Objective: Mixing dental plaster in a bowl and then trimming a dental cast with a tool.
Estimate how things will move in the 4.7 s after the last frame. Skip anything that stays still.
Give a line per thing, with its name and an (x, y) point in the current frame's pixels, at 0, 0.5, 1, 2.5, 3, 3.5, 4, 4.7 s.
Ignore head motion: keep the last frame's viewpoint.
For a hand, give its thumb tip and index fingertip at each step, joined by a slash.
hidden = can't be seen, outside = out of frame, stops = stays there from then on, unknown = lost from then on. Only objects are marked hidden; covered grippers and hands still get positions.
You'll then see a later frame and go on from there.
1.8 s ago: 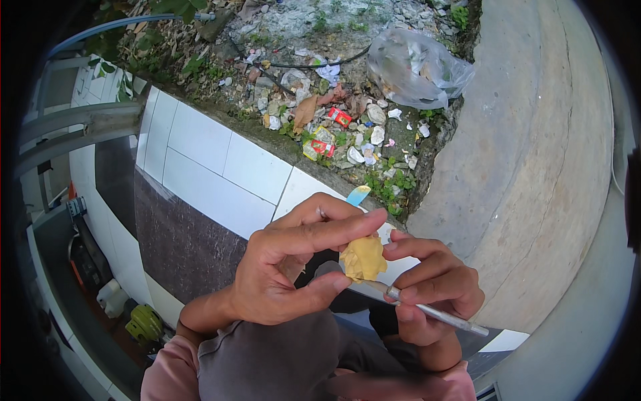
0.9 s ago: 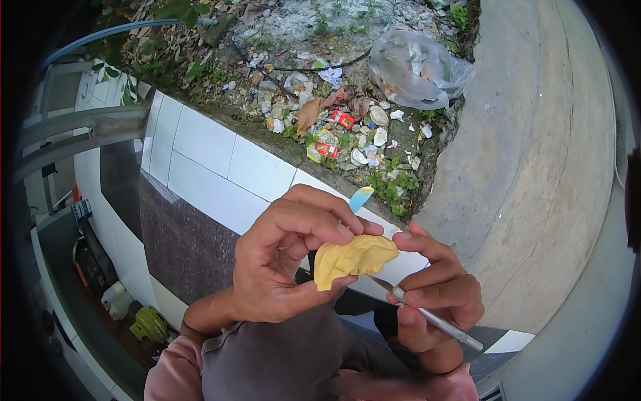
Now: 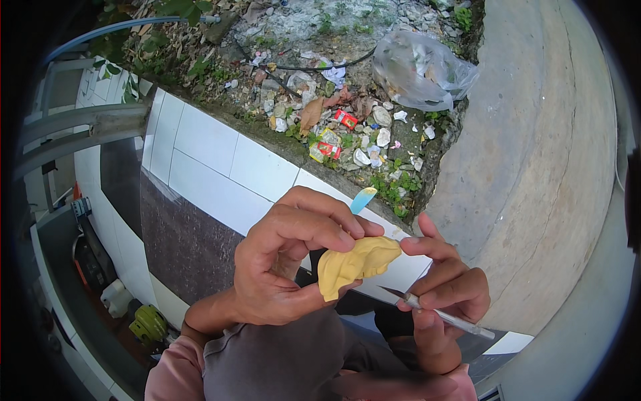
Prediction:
yellow dental cast: (356, 264) (354, 246) (340, 266) (336, 273) (343, 270) (343, 272) (346, 271) (350, 268)
metal craft knife: (438, 313) (433, 295) (421, 326) (426, 326) (444, 313) (407, 328) (409, 323) (432, 331)
left hand: (358, 284)/(342, 239) (359, 276)/(335, 211) (361, 279)/(330, 254) (358, 285)/(328, 263) (353, 282)/(343, 246) (362, 288)/(347, 248) (365, 287)/(350, 249) (360, 285)/(347, 237)
right hand: (412, 306)/(427, 295) (416, 268)/(425, 263) (379, 296)/(405, 296) (400, 301)/(405, 296) (479, 348)/(440, 280) (374, 306)/(391, 305) (381, 304)/(396, 299) (375, 303)/(390, 283)

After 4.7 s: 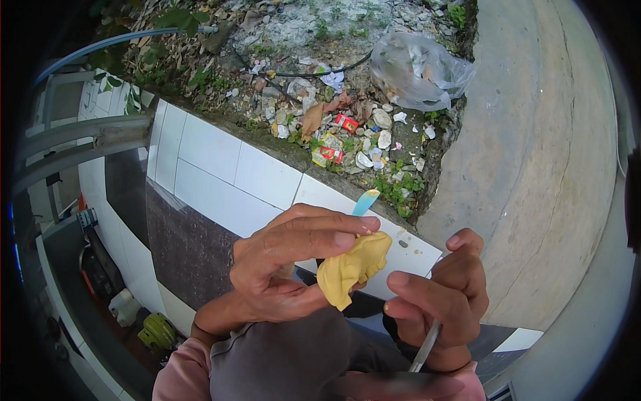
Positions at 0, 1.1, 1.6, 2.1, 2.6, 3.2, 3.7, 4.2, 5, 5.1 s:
yellow dental cast: (352, 266) (356, 253) (322, 208) (317, 204) (320, 196) (327, 201) (363, 236) (370, 251) (370, 257) (370, 258)
metal craft knife: (435, 326) (461, 258) (419, 222) (404, 216) (399, 215) (411, 219) (431, 288) (421, 305) (416, 309) (414, 309)
left hand: (362, 283)/(346, 234) (357, 282)/(339, 219) (323, 218)/(324, 174) (314, 203)/(324, 180) (320, 201)/(318, 177) (326, 208)/(325, 176) (350, 254)/(361, 191) (344, 271)/(363, 207) unknown
right hand: (377, 300)/(391, 279) (481, 259)/(436, 224) (398, 208)/(399, 205) (384, 203)/(386, 200) (381, 203)/(381, 201) (391, 210)/(391, 208) (400, 276)/(420, 259) (380, 294)/(405, 282) (375, 293)/(397, 284) (375, 291)/(396, 286)

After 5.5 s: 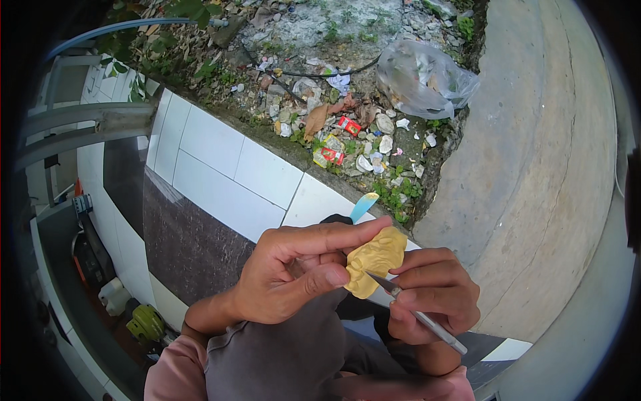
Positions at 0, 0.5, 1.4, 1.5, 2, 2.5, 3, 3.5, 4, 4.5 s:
yellow dental cast: (375, 261) (376, 262) (376, 258) (376, 257) (366, 240) (375, 242) (374, 245) (371, 249) (376, 254) (372, 254)
metal craft knife: (419, 314) (419, 314) (421, 309) (429, 308) (440, 295) (443, 289) (448, 292) (464, 291) (449, 310) (444, 299)
left hand: (348, 274)/(376, 221) (351, 277)/(376, 223) (349, 277)/(375, 220) (352, 276)/(376, 218) (345, 251)/(372, 212) (352, 258)/(375, 211) (353, 261)/(376, 212) (343, 252)/(379, 223) (353, 274)/(374, 218) (355, 276)/(368, 215)
right hand: (382, 296)/(399, 292) (382, 296)/(399, 291) (386, 299)/(404, 288) (398, 299)/(420, 285) (415, 272)/(427, 270) (399, 282)/(420, 271) (424, 280)/(430, 267) (514, 306)/(483, 234) (449, 306)/(441, 285) (496, 330)/(455, 267)

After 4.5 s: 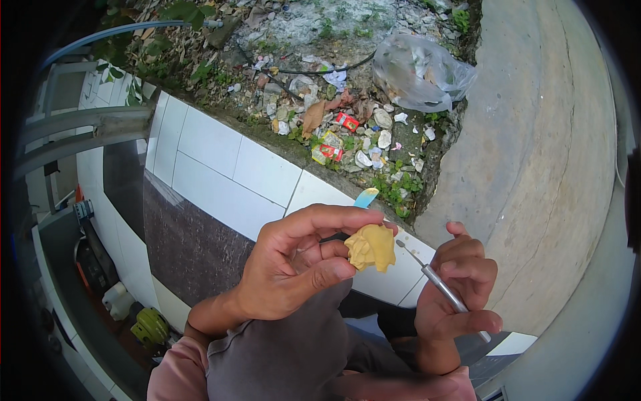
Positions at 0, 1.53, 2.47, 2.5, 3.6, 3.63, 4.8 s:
yellow dental cast: (371, 248) (324, 203) (330, 204) (330, 204) (364, 247) stops
metal craft knife: (447, 293) (398, 217) (397, 214) (397, 214) (419, 283) (419, 284) (417, 290)
left hand: (354, 270)/(366, 208) (316, 211)/(311, 162) (323, 211)/(316, 163) (323, 211)/(316, 163) (343, 256)/(357, 202) (343, 256)/(358, 203) (342, 255)/(362, 209)
right hand: (500, 323)/(457, 260) (384, 205)/(386, 202) (384, 204)/(385, 201) (384, 204)/(385, 201) (395, 277)/(413, 262) (395, 278)/(412, 262) (395, 289)/(409, 270)

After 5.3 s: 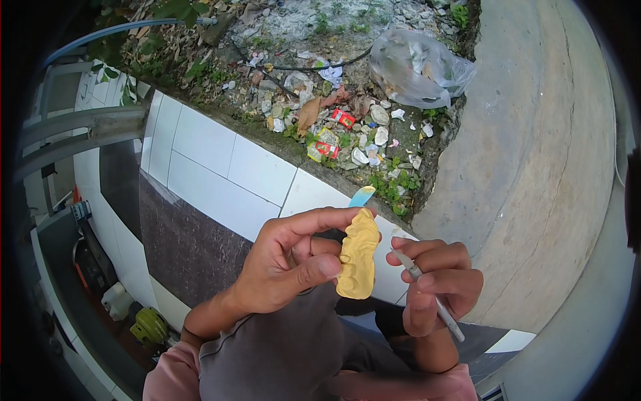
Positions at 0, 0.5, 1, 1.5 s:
metal craft knife: (430, 291) (407, 282) (468, 260) (459, 259)
left hand: (336, 263)/(358, 213) (343, 266)/(361, 220) (354, 262)/(367, 199) (347, 264)/(363, 198)
right hand: (411, 300)/(416, 274) (364, 275)/(361, 259) (469, 225)/(458, 202) (455, 208)/(441, 225)

